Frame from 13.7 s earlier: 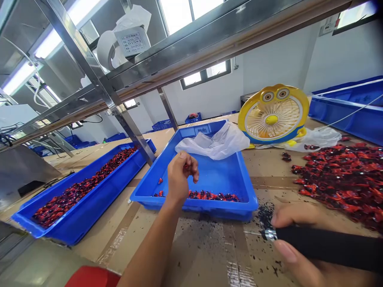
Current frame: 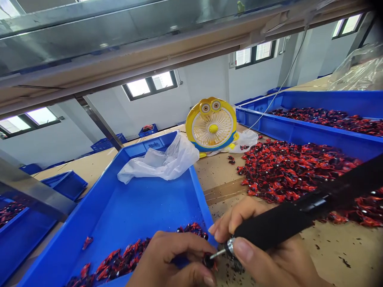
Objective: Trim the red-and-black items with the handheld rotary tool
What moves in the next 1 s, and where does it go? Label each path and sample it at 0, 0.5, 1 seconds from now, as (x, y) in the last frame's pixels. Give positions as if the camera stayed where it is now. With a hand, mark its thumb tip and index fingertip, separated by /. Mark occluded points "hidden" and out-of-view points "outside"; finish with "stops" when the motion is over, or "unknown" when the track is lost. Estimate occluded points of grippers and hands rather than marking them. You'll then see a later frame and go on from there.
black handheld rotary tool: (305, 210) (305, 236) hidden
right hand: (228, 237)/(228, 237) (217, 258)/(218, 252) unknown

